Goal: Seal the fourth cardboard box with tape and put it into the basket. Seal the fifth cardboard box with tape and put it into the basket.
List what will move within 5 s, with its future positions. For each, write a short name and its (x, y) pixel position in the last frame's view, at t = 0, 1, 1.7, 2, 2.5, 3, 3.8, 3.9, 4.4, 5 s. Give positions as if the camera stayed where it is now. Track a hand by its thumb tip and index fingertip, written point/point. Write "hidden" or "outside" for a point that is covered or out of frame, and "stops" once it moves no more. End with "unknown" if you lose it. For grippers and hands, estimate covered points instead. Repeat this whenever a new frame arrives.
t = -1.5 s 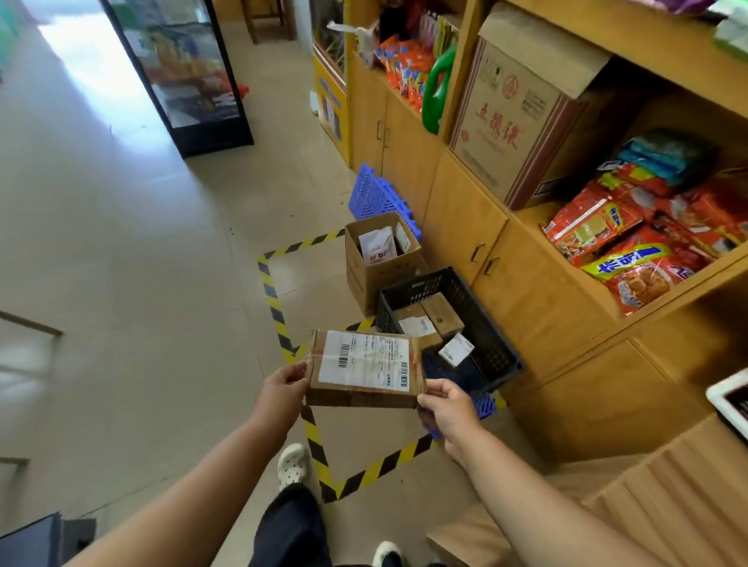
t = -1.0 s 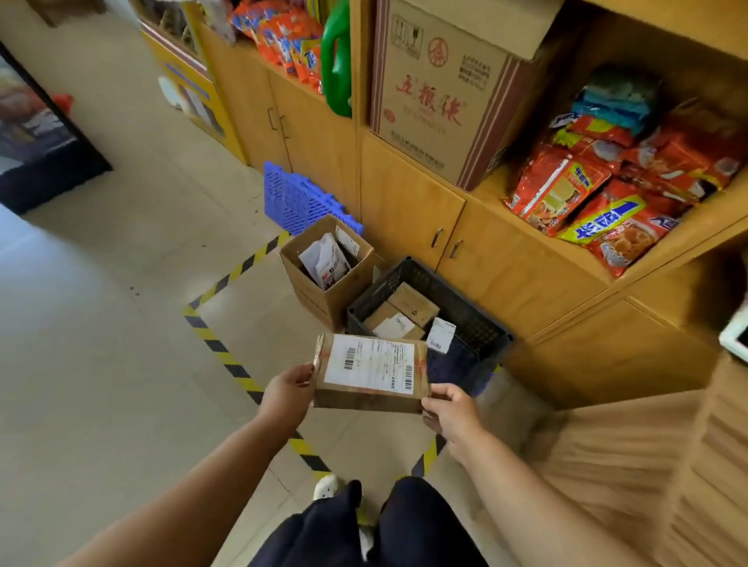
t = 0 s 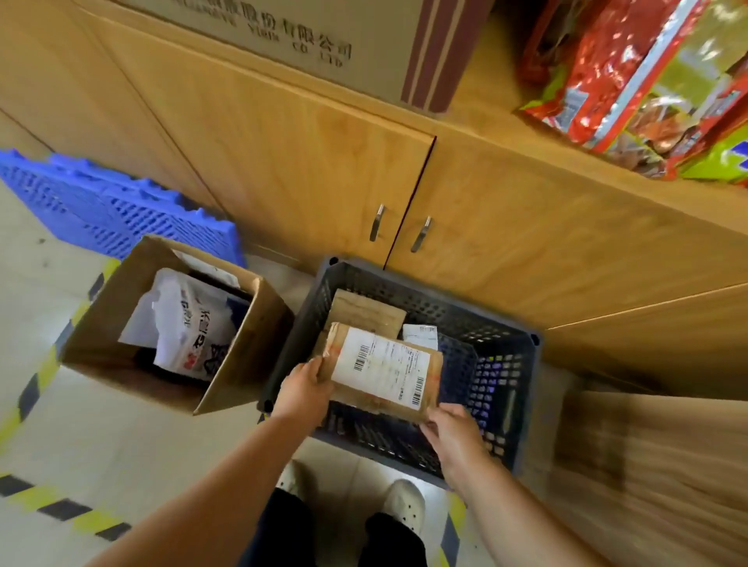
flat taped cardboard box with shipping label: (381, 372) (366, 316) stops
left hand: (329, 374)/(331, 365) (350, 328)/(359, 326) (529, 364)/(565, 372) outside unknown
right hand: (424, 413)/(428, 412) (406, 361)/(404, 357) (691, 458)/(680, 449) outside unknown

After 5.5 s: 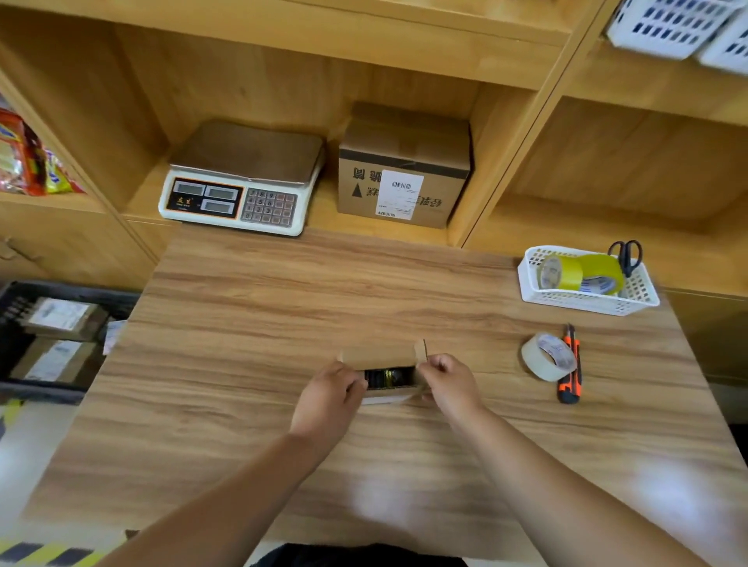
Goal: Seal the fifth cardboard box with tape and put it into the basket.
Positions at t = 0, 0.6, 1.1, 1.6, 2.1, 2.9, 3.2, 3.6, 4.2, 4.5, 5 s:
small cardboard box with flaps: (385, 376) (390, 383) (380, 382) (375, 385) (380, 401) (380, 405) (377, 408) (373, 408) (377, 413) (379, 414) (384, 418)
left hand: (360, 379)/(356, 399) (387, 404)/(389, 348) (393, 361)/(389, 336) (380, 342)/(369, 352) (371, 352)/(371, 353) (403, 354)/(387, 364) (397, 353)/(383, 365) (397, 351)/(408, 352) (407, 356)/(417, 362) (407, 361)/(416, 357) (404, 405)/(390, 349)
right hand: (419, 365)/(418, 371) (417, 404)/(419, 383) (415, 392)/(417, 370) (418, 379)/(410, 339) (428, 422)/(408, 377) (417, 387)/(403, 359) (419, 393)/(406, 359) (415, 394)/(404, 363) (422, 420)/(407, 371) (434, 418)/(408, 371) (408, 457)/(404, 372)

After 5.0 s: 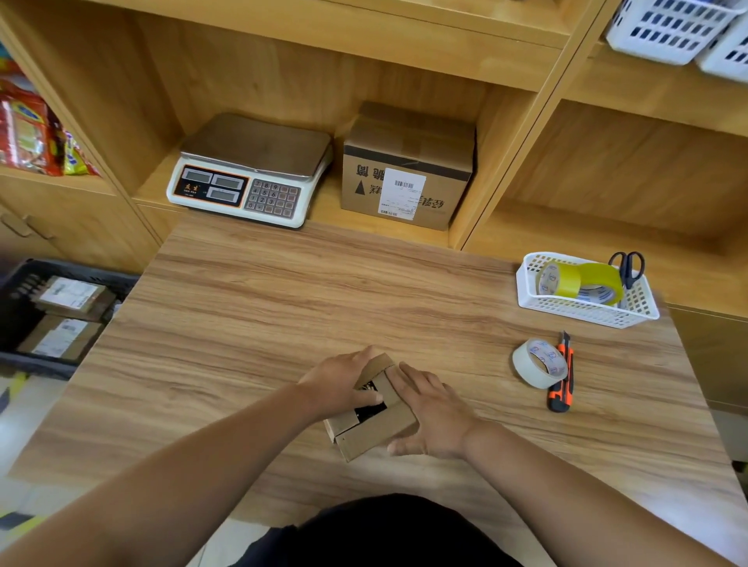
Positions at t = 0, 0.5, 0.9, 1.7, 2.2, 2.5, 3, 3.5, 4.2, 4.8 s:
small cardboard box with flaps: (368, 413) (368, 400) (363, 403) (368, 392) (367, 392) (363, 388) (398, 392) (396, 392) (408, 390) (415, 389)
roll of clear packing tape: (539, 364) (539, 364) (539, 364) (539, 364) (539, 364) (539, 364) (539, 364) (542, 361) (529, 376) (539, 389)
orange and black utility knife: (563, 374) (563, 374) (563, 374) (563, 374) (563, 374) (563, 374) (563, 374) (563, 374) (563, 374) (548, 372)
left hand: (384, 396)/(375, 341) (378, 432)/(359, 354) (362, 395)/(360, 353) (356, 409)/(364, 344) (363, 406)/(364, 336) (358, 410)/(365, 341) (401, 417)/(398, 349) (397, 431)/(389, 360) (478, 417)/(453, 354) (544, 407)/(542, 366)
right hand: (383, 448)/(387, 363) (379, 417)/(375, 346) (381, 395)/(380, 356) (381, 413)/(395, 364) (369, 417)/(385, 356) (368, 412)/(380, 350) (474, 416)/(490, 371) (529, 408)/(534, 369) (541, 408)/(540, 405) (564, 378)/(556, 372)

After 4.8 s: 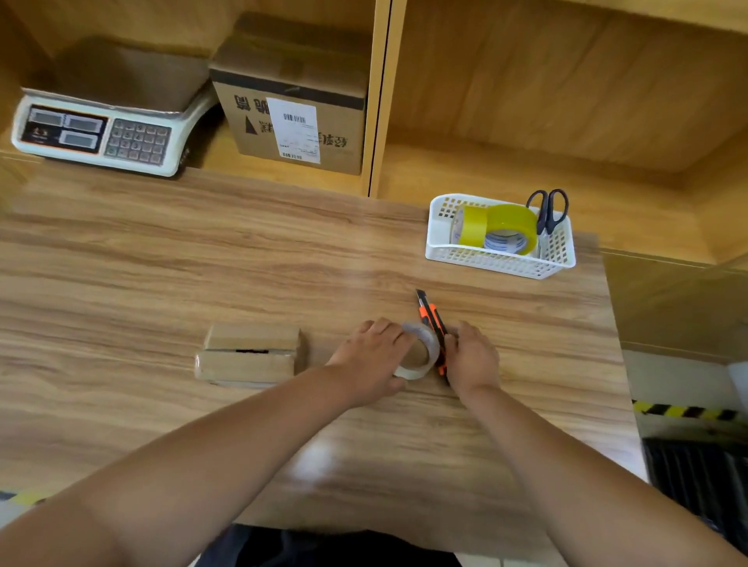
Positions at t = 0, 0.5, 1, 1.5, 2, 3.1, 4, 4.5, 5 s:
roll of clear packing tape: (414, 351) (415, 342) (396, 348) (376, 359) (366, 359) (283, 318) (237, 338) (230, 339) (233, 348)
orange and black utility knife: (434, 331) (430, 335) (412, 321) (376, 305) (396, 314) (396, 337) stops
left hand: (410, 372)/(416, 326) (437, 352)/(412, 308) (412, 326)/(402, 327) (379, 325)/(371, 332) (357, 333)/(354, 335) (250, 301)/(241, 304) (200, 340)/(197, 348) (170, 346)/(152, 350) (177, 353)/(156, 360)
right hand: (450, 337)/(447, 330) (428, 342)/(432, 348) (415, 326)/(420, 328) (390, 317)/(395, 317) (403, 326)/(406, 333) (275, 342)/(295, 330) (195, 359)/(230, 321) (186, 357)/(228, 319) (185, 361)/(220, 318)

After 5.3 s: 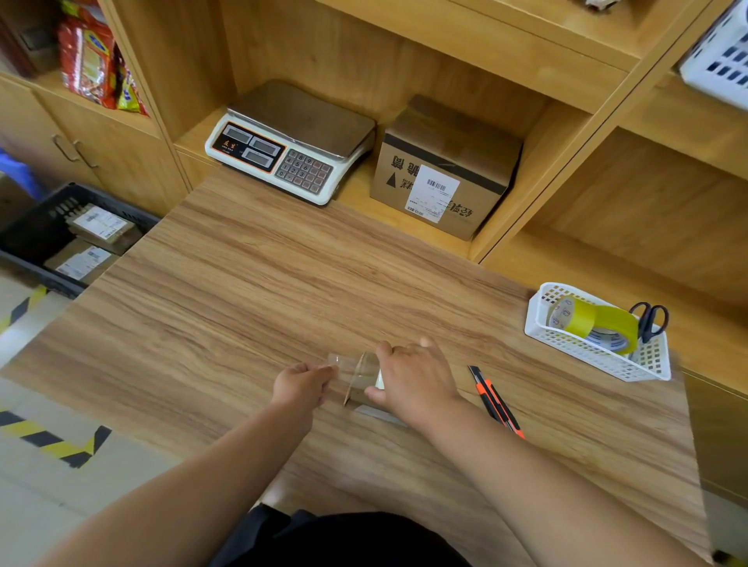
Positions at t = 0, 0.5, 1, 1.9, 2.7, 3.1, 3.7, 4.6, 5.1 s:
small cardboard box with flaps: (372, 394) (372, 394) (370, 388) (370, 388) (374, 389) (383, 396) (395, 395) (400, 394) (415, 396)
roll of clear packing tape: (383, 380) (388, 379) (381, 379) (382, 380) (388, 377) (412, 384) (493, 408) (458, 413) (466, 401)
left hand: (336, 369)/(320, 374) (342, 370)/(327, 377) (348, 378)/(335, 385) (352, 364)/(361, 360) (371, 345)/(384, 355) (375, 345)/(378, 360) (376, 347)/(381, 359) (382, 356)/(379, 362) (460, 407)/(439, 373)
right hand: (362, 378)/(384, 345) (370, 376)/(387, 347) (368, 376)/(379, 349) (368, 373)/(378, 352) (371, 376)/(375, 339) (412, 388)/(420, 367) (496, 420)/(492, 390) (485, 447)/(478, 424) (459, 422)/(458, 406)

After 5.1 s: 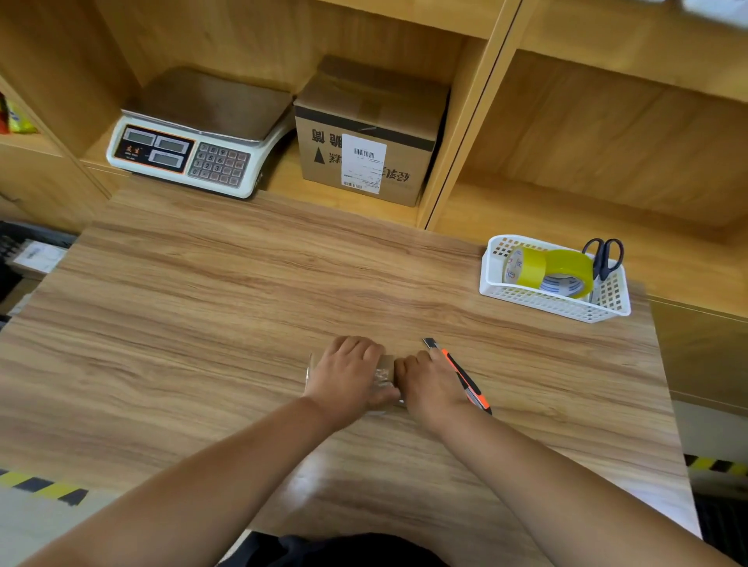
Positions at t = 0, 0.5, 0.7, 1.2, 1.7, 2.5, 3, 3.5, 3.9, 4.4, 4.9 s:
small cardboard box with flaps: (365, 381) (347, 373) (341, 370) (314, 382) (324, 374) (326, 374) (342, 384) (337, 409) (336, 408) (345, 397) (344, 396)
roll of clear packing tape: (408, 380) (410, 366) (387, 355) (336, 357) (380, 370) (379, 371) (378, 360) (317, 377) (324, 383) (378, 393) (380, 394)
left hand: (398, 389)/(378, 355) (372, 397)/(367, 325) (338, 402)/(338, 328) (317, 400)/(317, 323) (317, 401)/(326, 333) (322, 405)/(326, 329) (351, 401)/(357, 333) (314, 419)/(325, 361) stops
right hand: (410, 401)/(407, 384) (400, 382)/(411, 352) (385, 367)/(389, 332) (345, 363)/(336, 330) (389, 388)/(391, 365) (415, 391)/(400, 369) (373, 376)/(378, 328) (322, 395)/(328, 370) (322, 399)/(349, 378) (365, 409)/(394, 384) (367, 407)/(398, 388)

